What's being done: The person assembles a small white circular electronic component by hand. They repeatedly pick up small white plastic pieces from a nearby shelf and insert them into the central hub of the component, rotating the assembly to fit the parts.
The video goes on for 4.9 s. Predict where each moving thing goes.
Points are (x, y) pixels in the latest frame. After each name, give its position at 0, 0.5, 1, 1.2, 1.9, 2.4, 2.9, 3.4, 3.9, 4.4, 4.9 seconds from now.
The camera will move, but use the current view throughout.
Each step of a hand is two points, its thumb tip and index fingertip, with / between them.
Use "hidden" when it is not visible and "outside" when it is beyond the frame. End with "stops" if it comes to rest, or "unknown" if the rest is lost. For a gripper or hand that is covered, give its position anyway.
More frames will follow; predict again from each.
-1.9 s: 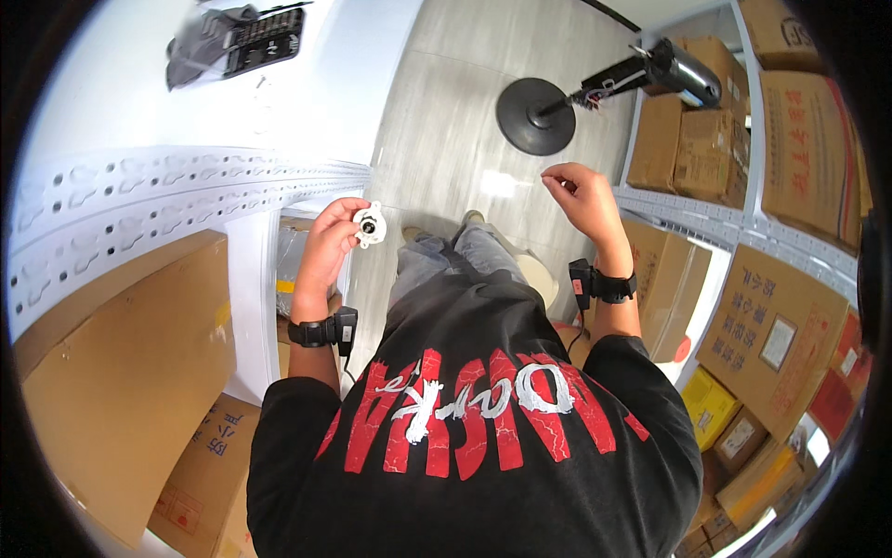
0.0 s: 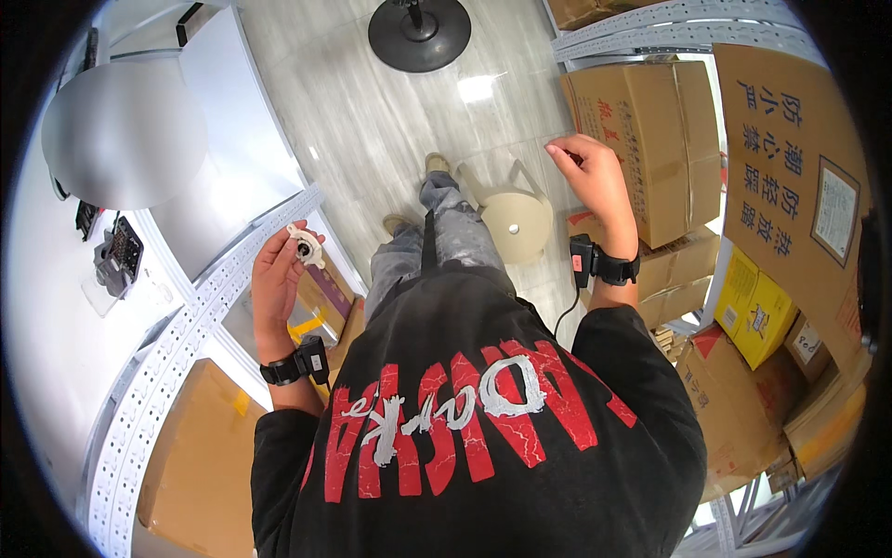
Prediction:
white circular motor housing: (305, 247) (264, 239) (142, 271) (127, 297) (134, 292) (143, 287) (142, 307) (139, 307) (136, 323) stops
small black and white rotor: (304, 248) (264, 239) (142, 269) (125, 295) (131, 291) hidden hidden hidden (132, 314) (118, 325) (117, 313)
left hand: (290, 241)/(301, 224) (249, 237)/(254, 219) (153, 274)/(140, 248) (138, 299)/(125, 283) (138, 286)/(136, 288) (144, 278)/(144, 282) (142, 311)/(143, 303) (133, 297)/(140, 303) (130, 312)/(133, 324) (134, 322)/(131, 324) (134, 320)/(130, 320)
right hand: (552, 150)/(552, 147) (312, 200)/(292, 182) (135, 271)/(124, 275) (116, 297)/(113, 299) (124, 292)/(126, 302) (136, 290)/(136, 298) (135, 312)/(137, 317) (130, 304)/(129, 305) (126, 311)/(127, 314) (112, 319)/(112, 325) (109, 310)/(111, 311)

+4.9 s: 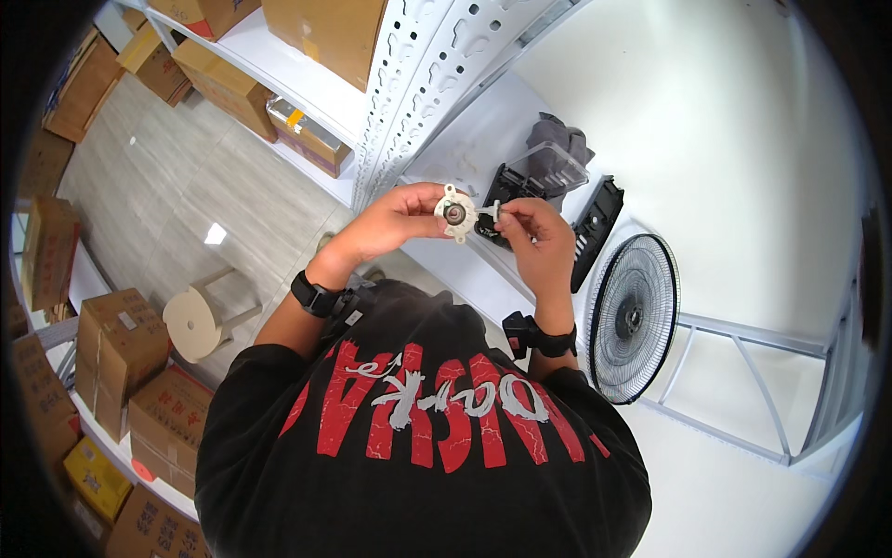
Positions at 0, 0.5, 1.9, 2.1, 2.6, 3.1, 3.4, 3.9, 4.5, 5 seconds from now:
white circular motor housing: (454, 213) (429, 206) (379, 177) (376, 175) (371, 180) (393, 187) (415, 199) stops
small black and white rotor: (491, 212) (494, 183) hidden hidden hidden (499, 175) (452, 200) (422, 202) (413, 196) (413, 196)
left hand: (448, 223)/(468, 200) (429, 202)/(440, 197) (379, 165)/(398, 170) (377, 167)/(396, 170) (374, 171)/(392, 174) (384, 193)/(408, 183) (404, 206)/(427, 193) stops
right hand: (504, 216)/(505, 211) (499, 184)/(502, 182) (495, 177)/(497, 181) (497, 176)/(497, 180) (496, 176)/(495, 180) (501, 179)/(503, 180) (462, 209)/(465, 205) (432, 214)/(436, 212) (419, 216)/(424, 216) (417, 212)/(420, 210)

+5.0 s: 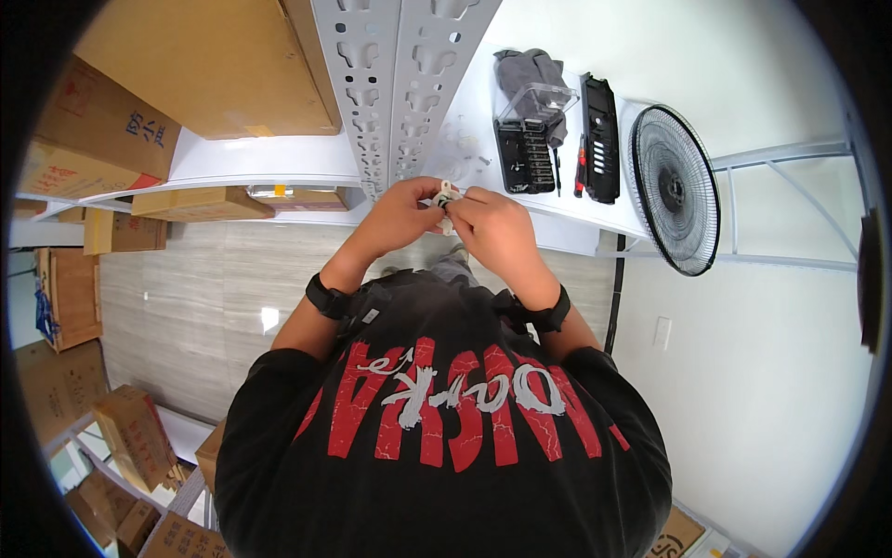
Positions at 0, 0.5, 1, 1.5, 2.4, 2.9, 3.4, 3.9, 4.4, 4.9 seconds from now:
white circular motor housing: (446, 204) (435, 212) (407, 219) (402, 220) (396, 215) (404, 212) (404, 210) (408, 209) (411, 211) (427, 221)
small black and white rotor: (445, 204) (435, 212) (407, 218) (402, 220) (396, 215) (404, 212) (404, 210) (408, 209) (411, 211) (428, 221)
tiny white plastic piece: hidden hidden hidden hidden hidden hidden hidden hidden (482, 164) (426, 205)
left hand: (442, 210)/(456, 193) (433, 217)/(446, 200) (404, 224)/(411, 192) (396, 225)/(399, 188) (391, 222)/(395, 187) (399, 219)/(404, 183) (399, 218)/(403, 181) (402, 214)/(405, 179) (405, 222)/(410, 179) (415, 226)/(428, 183)
right hand: (457, 215)/(457, 212) (469, 220)/(459, 207) (474, 143)/(474, 130) (467, 129)/(467, 129) (473, 130)/(472, 131) (483, 133)/(482, 132) (477, 131)/(475, 129) (479, 140)/(481, 139) (472, 166)/(473, 160) (437, 207)/(433, 198)

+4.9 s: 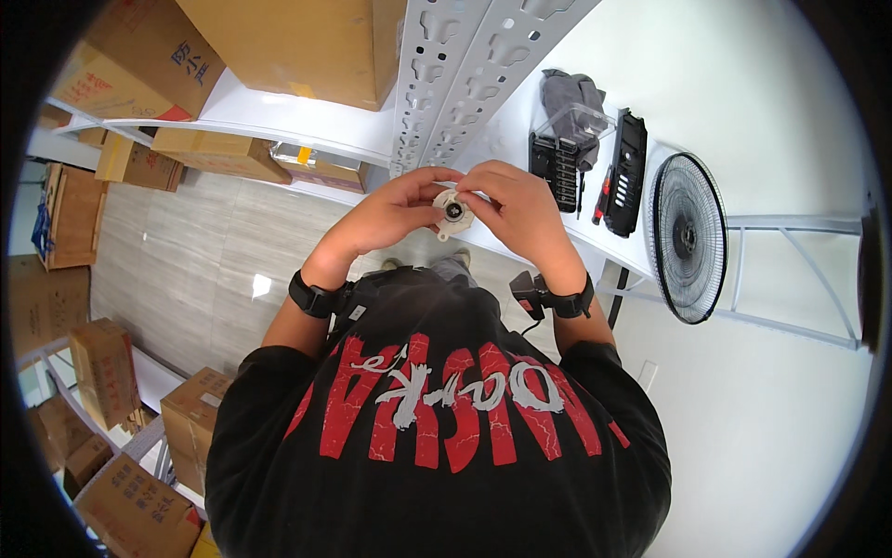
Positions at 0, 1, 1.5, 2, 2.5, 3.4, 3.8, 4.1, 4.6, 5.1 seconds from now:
white circular motor housing: (453, 211) (465, 221) (466, 221) (463, 218) (460, 212) (453, 209) (452, 206) (450, 205) (450, 207) (438, 197)
small black and white rotor: (454, 211) (466, 222) (467, 221) (464, 218) (462, 212) (454, 209) (453, 206) (451, 205) (451, 206) (438, 197)
tiny white plastic piece: (457, 194) (467, 205) (468, 200) (463, 200) (461, 192) (458, 193) (462, 199) (460, 199) (463, 195) (516, 170)
left hand: (441, 213)/(461, 175) (455, 223)/(473, 186) (451, 231)/(476, 186) (446, 227)/(473, 183) (443, 221)/(470, 179) (442, 211)/(466, 179) (442, 217)/(467, 179) (437, 212)/(464, 181) (436, 194)/(463, 178) (428, 193)/(447, 173)
right hand: (468, 198)/(465, 188) (477, 213)/(476, 199) (478, 209)/(480, 198) (475, 208)/(475, 198) (475, 200)/(476, 193) (474, 202)/(469, 191) (468, 207)/(466, 191) (468, 207)/(466, 192) (470, 204)/(465, 188) (520, 180)/(521, 169)

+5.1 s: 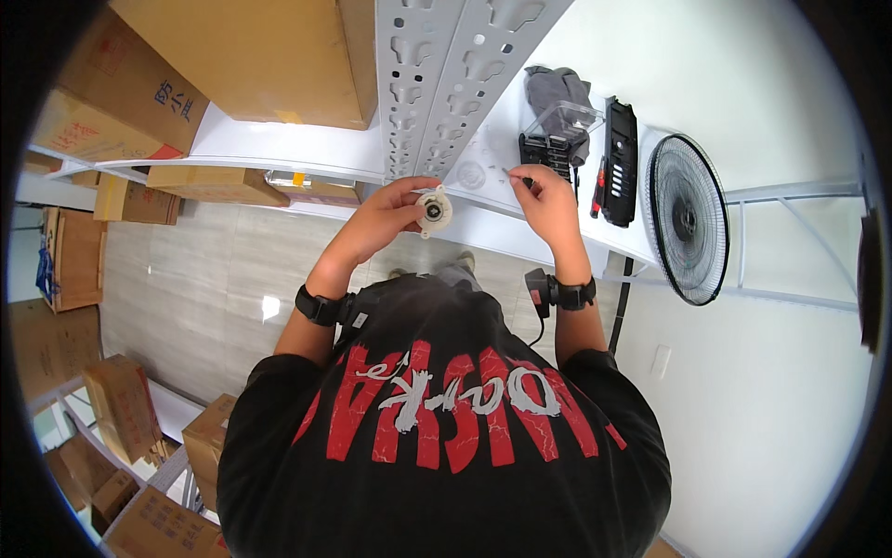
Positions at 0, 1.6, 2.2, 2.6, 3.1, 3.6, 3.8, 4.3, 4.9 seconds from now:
white circular motor housing: (433, 211) (417, 215) (443, 220) (458, 231) (461, 237) (454, 243) stops
small black and white rotor: (433, 211) (417, 215) (445, 219) (461, 231) (458, 237) stops
small white plastic gear: hidden hidden (444, 209) (455, 219) (456, 226) (445, 228) (451, 220) (438, 236) (450, 223)
left hand: (423, 209)/(439, 186) (402, 219)/(412, 193) (435, 234)/(444, 190) (452, 243)/(465, 198) (456, 244)/(472, 207) (449, 238)/(459, 210) (441, 238)/(452, 207) (440, 246)/(454, 216) (457, 257)/(462, 211)
right hand: (513, 184)/(513, 173) (491, 154)/(493, 148) (459, 216)/(451, 203) (469, 223)/(460, 208) (466, 233)/(458, 220) (463, 232)/(447, 223) (467, 220)/(451, 211) (449, 232)/(439, 221) (459, 216)/(459, 211)

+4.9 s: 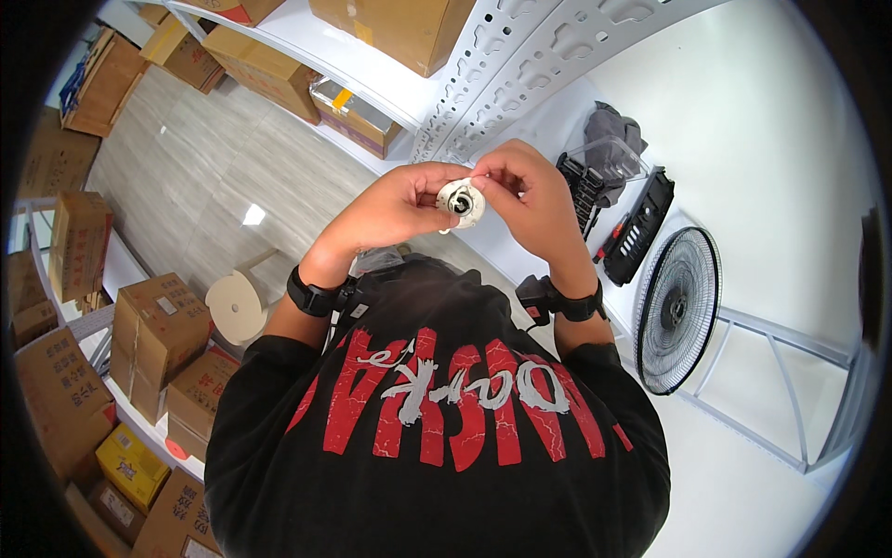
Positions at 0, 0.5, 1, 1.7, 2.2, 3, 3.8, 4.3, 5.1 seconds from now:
white circular motor housing: (461, 202) (464, 204) (449, 193) (439, 189) (450, 171) (468, 154) (432, 161) (407, 156) (397, 154)
small black and white rotor: (461, 202) (466, 204) (449, 189) (439, 190) (449, 168) hidden (432, 161) (407, 156) (397, 154)
small white plastic gear: (467, 183) (470, 196) (453, 198) (529, 166) (455, 168) (472, 156) (433, 166) (406, 160) (396, 158)
left hand: (457, 219)/(483, 181) (452, 199)/(482, 179) (444, 193)/(464, 170) (430, 198)/(453, 164) (442, 173)/(466, 149) (462, 157)/(489, 135) (426, 157)/(447, 139) (397, 157)/(422, 133) (388, 156)/(413, 128)
right hand: (479, 181)/(482, 176) (484, 200)/(484, 193) (465, 196)/(467, 193) (534, 162)/(533, 159) (467, 173)/(463, 162) (472, 167)/(476, 154) (455, 174)/(451, 156) (542, 168)/(546, 156) (541, 143)/(541, 143)

